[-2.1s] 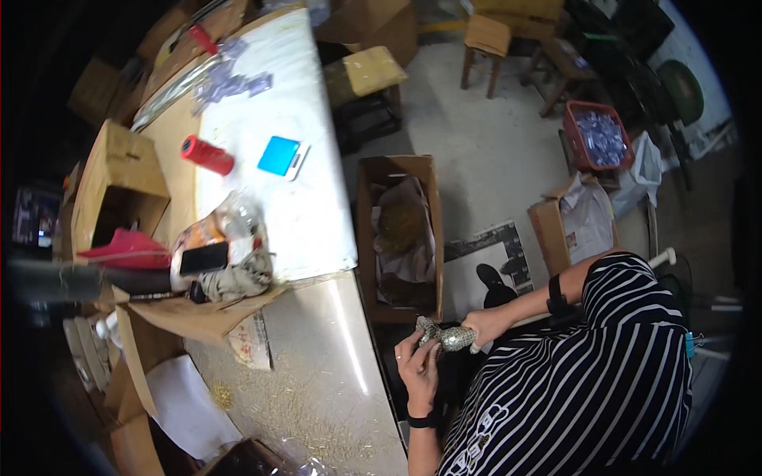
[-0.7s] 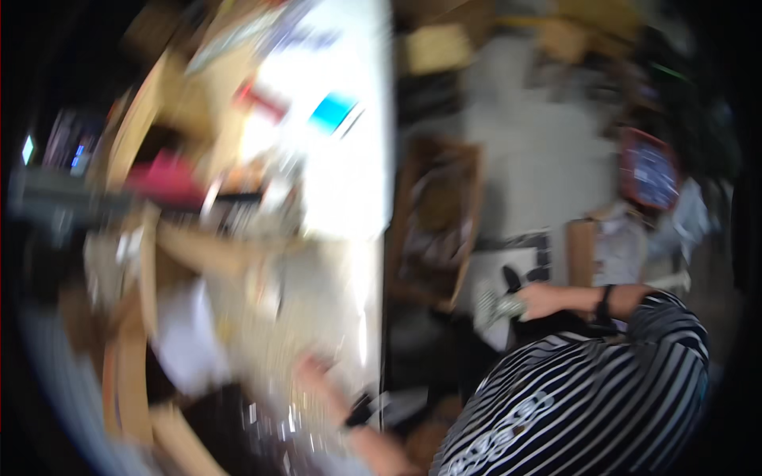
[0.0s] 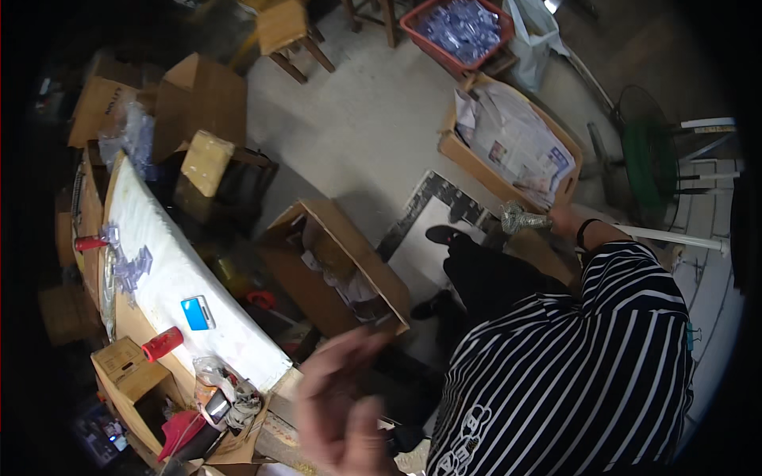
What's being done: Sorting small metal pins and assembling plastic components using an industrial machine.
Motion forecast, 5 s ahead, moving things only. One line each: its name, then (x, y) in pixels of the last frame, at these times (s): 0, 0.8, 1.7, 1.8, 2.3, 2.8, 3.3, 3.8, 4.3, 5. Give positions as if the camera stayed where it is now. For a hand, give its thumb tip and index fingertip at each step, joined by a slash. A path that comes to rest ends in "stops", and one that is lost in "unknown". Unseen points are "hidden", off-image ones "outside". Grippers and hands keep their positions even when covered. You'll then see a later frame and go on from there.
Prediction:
white-handled tool with metallic head: (583, 226) (613, 251) (629, 266) (635, 279) (596, 234) stops
left hand: (374, 402)/(351, 345) (650, 96)/(634, 78) (345, 210)/(354, 209) (360, 192)/(367, 195) (402, 161)/(405, 165) (412, 172)/(415, 173) (340, 221)/(344, 224) (408, 117)/(408, 124) (368, 113)/(372, 118) (294, 130)/(302, 133)
right hand: (553, 230)/(553, 225) (605, 262)/(610, 260) (598, 263)/(597, 265) (597, 263)/(598, 261) (596, 252)/(595, 253) (584, 237)/(585, 235) (566, 185)/(564, 184) (545, 244)/(545, 246) (539, 236)/(542, 238) (471, 74)/(471, 74)

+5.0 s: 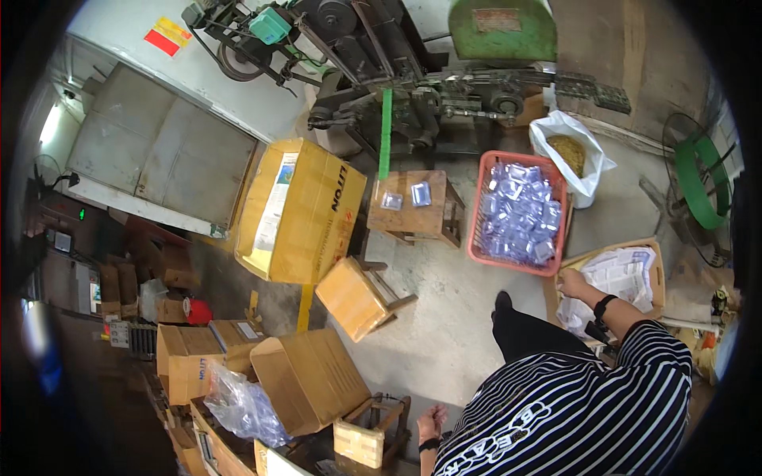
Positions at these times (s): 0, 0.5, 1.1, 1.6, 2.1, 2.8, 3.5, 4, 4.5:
stack of green clips: hidden hidden hidden hidden hidden (391, 192) (392, 191) (395, 200) (307, 168)
clear plastic tray: hidden hidden hidden (387, 224) (387, 225) (393, 205) (395, 208) (394, 206) (307, 170)
left hand: (432, 408)/(438, 405) (378, 362)/(386, 360) (363, 218)/(368, 217) (375, 216)/(382, 211) (379, 209)/(392, 215) (384, 185)/(398, 188) (384, 185)/(395, 187) (396, 187)/(405, 195) (306, 154)/(312, 159)
right hand: (561, 287)/(560, 283) (447, 242)/(444, 241) (400, 215)/(404, 204) (393, 226)/(394, 228) (406, 217)/(408, 213) (399, 184)/(395, 176) (398, 180)/(396, 175) (397, 194)/(397, 186) (445, 257)/(447, 250)

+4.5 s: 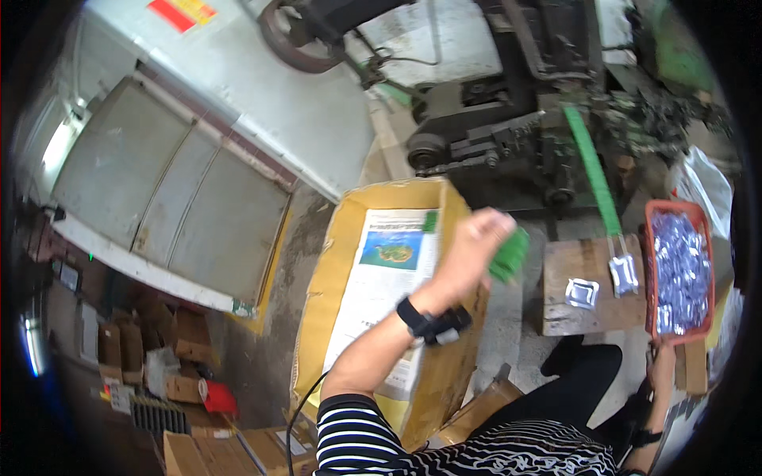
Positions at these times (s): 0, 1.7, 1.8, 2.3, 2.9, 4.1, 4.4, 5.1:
stack of green clips: (510, 255) hidden hidden hidden hidden hidden (407, 224) (407, 224)
stack of green clips: hidden hidden hidden hidden (597, 222) (590, 329) (388, 223) (389, 225)
clear plastic tray: (510, 259) hidden hidden hidden hidden hidden hidden (409, 230)
clear plastic tray: hidden hidden hidden (584, 300) (606, 310) (594, 332) (389, 227) (390, 230)
left hand: (512, 222)/(515, 234) (551, 314)/(555, 320) (562, 311)/(565, 320) (577, 300)/(572, 304) (593, 283)/(609, 294) (603, 293)/(602, 312) (384, 200)/(393, 214) (381, 234)/(378, 227)
right hand: (652, 356)/(654, 345) (576, 298)/(579, 293) (578, 299)/(582, 295) (594, 311)/(595, 315) (613, 231)/(603, 207) (623, 318)/(622, 307) (591, 297)/(594, 294) (594, 295)/(594, 290)

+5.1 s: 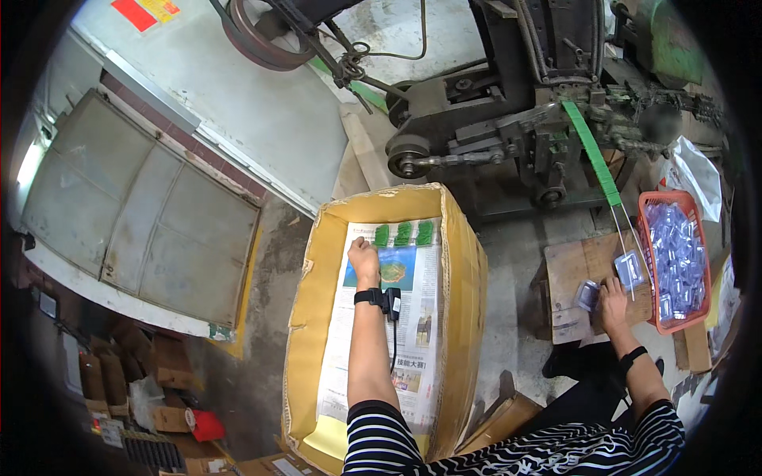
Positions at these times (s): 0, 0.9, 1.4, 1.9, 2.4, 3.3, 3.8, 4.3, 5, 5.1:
stack of green clips: hidden hidden (608, 190) (629, 275) (640, 302) (358, 250) (361, 238) stops
stack of green clips: hidden hidden hidden hidden hidden hidden hidden hidden (605, 199) (609, 217)
clear plastic tray: hidden (674, 261) (597, 292) (631, 300) (637, 309) (358, 254) (362, 241) stops
clear plastic tray: hidden hidden hidden hidden hidden hidden (593, 295) (674, 248) (620, 305) (620, 304)
left hand: (372, 245)/(367, 238) (659, 205)/(646, 186) (577, 268)/(593, 272) (612, 269)/(629, 272) (629, 279)/(637, 290) (346, 250)/(348, 250) (351, 254)/(343, 248) (610, 192)/(594, 166) (603, 278)/(617, 285) (605, 278)/(619, 285)
right hand: (604, 295)/(603, 290) (674, 271)/(674, 267) (620, 203)/(607, 177) (637, 254)/(630, 245) (657, 287)/(651, 270) (609, 296)/(606, 288) (603, 299)/(602, 294) (676, 251)/(675, 250) (620, 200)/(607, 182) (621, 209)/(609, 194)

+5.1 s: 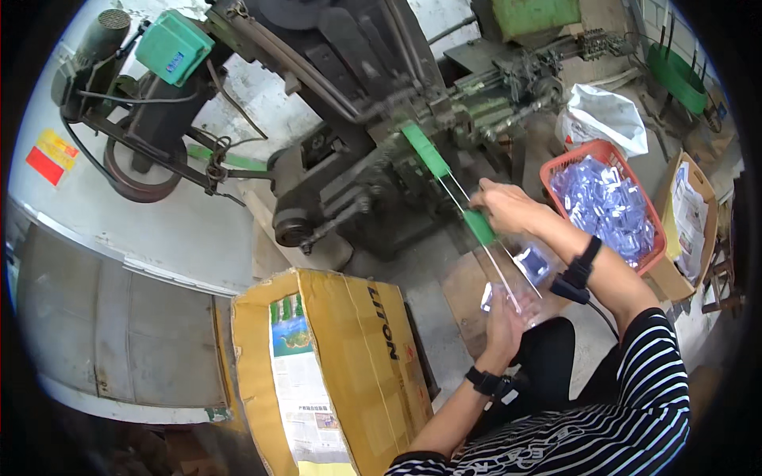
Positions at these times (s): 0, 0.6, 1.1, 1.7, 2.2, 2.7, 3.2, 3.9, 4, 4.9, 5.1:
stack of green clips: (480, 227) (519, 298) (523, 366) (339, 322) hidden hidden hidden hidden hidden hidden hidden
stack of green clips: hidden hidden hidden hidden hidden hidden (444, 161) (517, 294) (515, 293) (299, 338) (302, 340)
clear plastic tray: (522, 307) (524, 310) (522, 371) (341, 326) hidden hidden hidden hidden hidden hidden hidden
clear plastic tray: hidden hidden hidden hidden (512, 287) (535, 197) (500, 306) (527, 310) (523, 307) (301, 344) (304, 344)
left hand: (494, 289)/(518, 286) (497, 285)/(519, 281) (527, 338)/(536, 350) (321, 315)/(328, 320) (320, 328)/(313, 320) (455, 234)/(435, 200) (460, 286)/(487, 285) (494, 285)/(515, 278) (490, 279)/(511, 273) (283, 321)/(297, 324) (286, 328)/(292, 337)
right hand: (492, 215)/(474, 203) (527, 284)/(519, 276) (553, 295)/(547, 280) (528, 283)/(523, 277) (525, 288)/(519, 280) (551, 207)/(549, 206) (466, 160)/(437, 138) (524, 278)/(517, 272) (525, 276)/(516, 268) (518, 291)/(515, 284) (518, 286)/(512, 278)

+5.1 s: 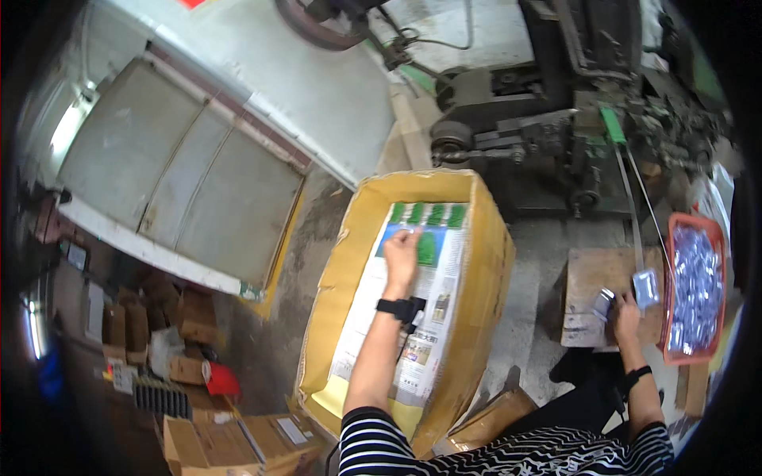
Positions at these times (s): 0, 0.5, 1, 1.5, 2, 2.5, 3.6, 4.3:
stack of green clips: (426, 249) (457, 242) (459, 244) hidden hidden hidden hidden hidden
stack of green clips: hidden hidden hidden hidden hidden hidden (614, 134) (624, 170)
clear plastic tray: (426, 253) (456, 246) (459, 249) hidden hidden hidden hidden hidden
clear plastic tray: hidden hidden hidden (603, 303) (597, 307) (601, 319) (536, 352) (544, 350)
left hand: (417, 230)/(416, 242) (444, 227)/(443, 238) (451, 243)/(435, 230) (609, 252)/(605, 253) (589, 309)/(590, 315) (580, 298)/(579, 300) (534, 329)/(547, 338) (543, 328)/(555, 340)
right hand: (618, 305)/(617, 295) (622, 302)/(622, 296) (617, 309)/(618, 299) (601, 316)/(604, 317) (600, 316)/(594, 309) (624, 323)/(625, 318) (629, 150)/(615, 117) (625, 141)/(614, 114)

